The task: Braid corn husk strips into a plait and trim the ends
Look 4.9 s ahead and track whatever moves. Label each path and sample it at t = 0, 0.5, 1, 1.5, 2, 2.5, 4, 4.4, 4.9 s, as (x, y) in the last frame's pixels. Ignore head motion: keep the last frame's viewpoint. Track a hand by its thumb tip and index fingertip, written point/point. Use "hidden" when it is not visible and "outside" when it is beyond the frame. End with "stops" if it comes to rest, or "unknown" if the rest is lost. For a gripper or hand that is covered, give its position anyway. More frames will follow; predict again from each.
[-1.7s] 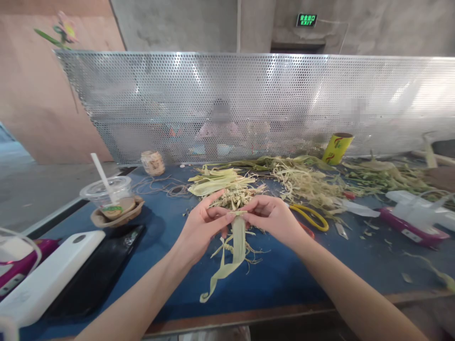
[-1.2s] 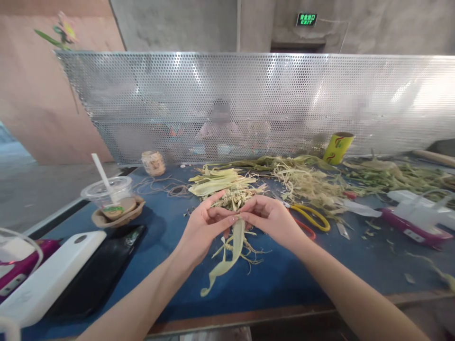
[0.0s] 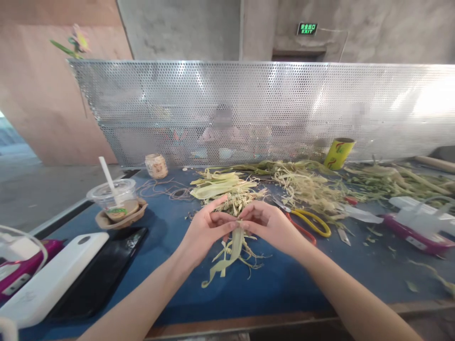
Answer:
wide corn husk strip: (236, 244) (239, 233) (241, 233) (241, 233) (241, 231) (239, 230) (239, 224) stops
left hand: (240, 221)/(227, 196) (240, 218)/(229, 198) (235, 218)/(225, 194) (241, 220)/(228, 194) (241, 223)/(231, 197) (241, 223)/(229, 196) (242, 224)/(231, 196) (240, 226)/(220, 192) (239, 226)/(220, 191)

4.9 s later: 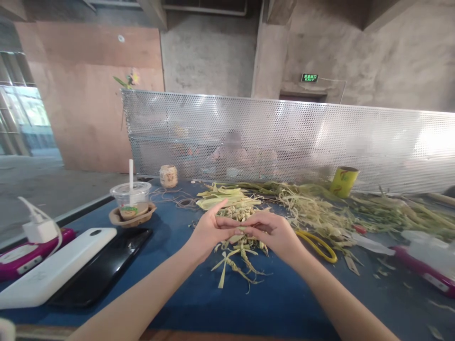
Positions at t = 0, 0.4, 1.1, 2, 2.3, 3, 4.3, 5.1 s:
wide corn husk strip: (240, 229) (243, 228) (243, 228) (242, 226) (248, 226) (271, 214) (302, 205) (304, 205)
red and yellow scissors: (314, 245) (314, 245) (314, 245) (314, 245) (314, 245) (305, 240) (362, 245) (362, 245)
left hand: (243, 229)/(227, 199) (243, 230)/(231, 203) (244, 229)/(229, 202) (242, 228)/(227, 200) (244, 226)/(235, 200) (274, 217)/(264, 188) (304, 205)/(304, 174) (304, 204)/(303, 174)
right hand: (245, 231)/(241, 228) (248, 230)/(245, 230) (248, 229)/(241, 229) (247, 227)/(242, 225) (262, 226)/(258, 218) (301, 242)/(302, 236) (351, 248)/(355, 245) (353, 249)/(356, 248)

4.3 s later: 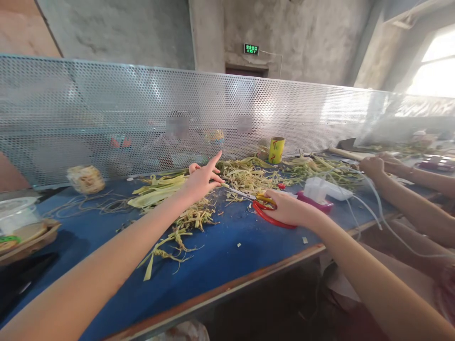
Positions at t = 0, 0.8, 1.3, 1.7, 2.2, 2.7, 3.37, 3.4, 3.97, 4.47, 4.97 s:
wide corn husk strip: (223, 183) (224, 182) (229, 184) (245, 172) (241, 172) (242, 174) (248, 174) stops
red and yellow scissors: (262, 204) (261, 204) (262, 203) (270, 190) (278, 202) (276, 201) (276, 202) (276, 202) (277, 202) (277, 202) (281, 200)
left hand: (223, 182)/(221, 153) (224, 181)/(221, 154) (230, 185)/(230, 156) (246, 173)/(246, 149) (242, 176)/(234, 163) (244, 178)/(239, 167) (251, 179)/(245, 168) (252, 180)/(246, 168) (254, 181)/(248, 169) (253, 181)/(248, 170) (253, 176)/(248, 169)
right hand: (258, 208)/(264, 204) (259, 208)/(264, 206) (259, 207)/(263, 205) (268, 190)/(273, 191) (274, 205)/(280, 207) (269, 204)/(274, 209) (269, 206)/(276, 210) (268, 206)/(275, 210) (270, 205)/(276, 211) (270, 207)/(278, 213) (272, 200)/(280, 207)

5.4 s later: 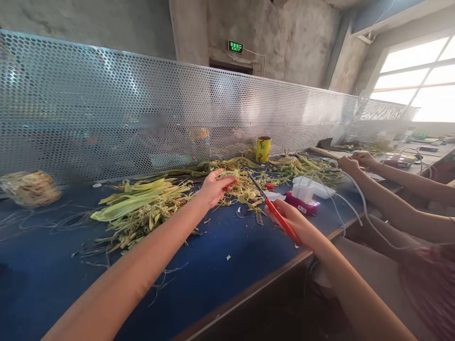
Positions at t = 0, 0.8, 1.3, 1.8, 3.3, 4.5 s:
wide corn husk strip: (232, 176) (244, 196) (240, 175) (244, 172) (241, 178) (231, 186)
red and yellow scissors: (271, 206) (253, 194) (272, 208) (267, 208) (264, 203) (264, 212)
left hand: (234, 178)/(226, 169) (254, 204)/(246, 181) (237, 176)/(228, 167) (246, 172)/(232, 167) (240, 175)/(229, 171) (235, 189)/(212, 168)
right hand: (261, 211)/(271, 215) (248, 201)/(256, 191) (261, 211)/(270, 212) (257, 210)/(268, 210) (261, 203)/(267, 210) (258, 215)/(268, 213)

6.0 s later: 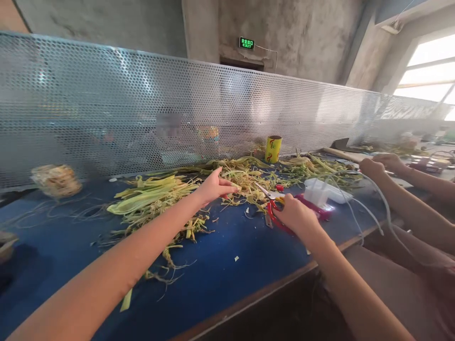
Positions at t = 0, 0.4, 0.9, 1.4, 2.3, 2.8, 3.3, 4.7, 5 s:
wide corn husk strip: (237, 188) (166, 212) (134, 230) (134, 235) (136, 237) (138, 256) (133, 242) (119, 253) (121, 255)
red and yellow scissors: (272, 203) (248, 218) (251, 223) stops
short narrow husk strip: (127, 300) (127, 300) (127, 300) (127, 300) (127, 300) (131, 298) (136, 274) (117, 256) (119, 257)
left hand: (239, 189)/(221, 166) (167, 215)/(150, 167) (131, 227)/(120, 203) (128, 239)/(115, 203) (128, 238)/(99, 199) (130, 292)/(138, 224) (135, 264)/(116, 212) (127, 255)/(83, 207) (129, 259)/(86, 206)
right hand: (272, 205)/(283, 206) (246, 215)/(254, 210) (132, 236)/(130, 230) (139, 241)/(132, 241) (136, 242)/(137, 239) (145, 255)/(139, 256) (136, 245)/(135, 241) (135, 250)/(131, 250) (136, 251)/(131, 253)

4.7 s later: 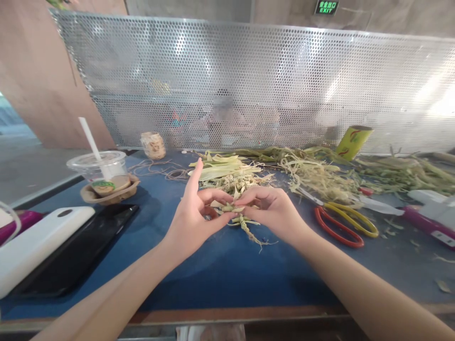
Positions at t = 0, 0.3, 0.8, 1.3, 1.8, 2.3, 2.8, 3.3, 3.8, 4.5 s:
wide corn husk strip: (227, 207) (230, 210) (231, 207) (230, 206) (224, 197) (232, 204) (229, 200) (230, 198) (228, 196) (185, 163)
short narrow husk strip: (229, 209) (231, 210) (230, 206) (228, 205) (222, 196) (231, 205) (229, 201) (229, 199) (226, 194) (180, 161)
left hand: (237, 210)/(197, 160) (238, 215)/(203, 159) (236, 213)/(219, 167) (236, 211)/(219, 174) (230, 199)/(210, 176) (231, 195)/(209, 170) (230, 196)/(207, 169) (227, 190)/(196, 163) (233, 201)/(207, 167) (192, 167)/(150, 143)
right hand: (239, 209)/(238, 208) (239, 210)/(237, 210) (236, 211)/(236, 211) (236, 216)/(238, 198) (229, 217)/(230, 203) (226, 215)/(229, 216) (228, 207)/(233, 219) (226, 208)/(230, 198) (231, 206)/(238, 203) (237, 193)/(230, 191)

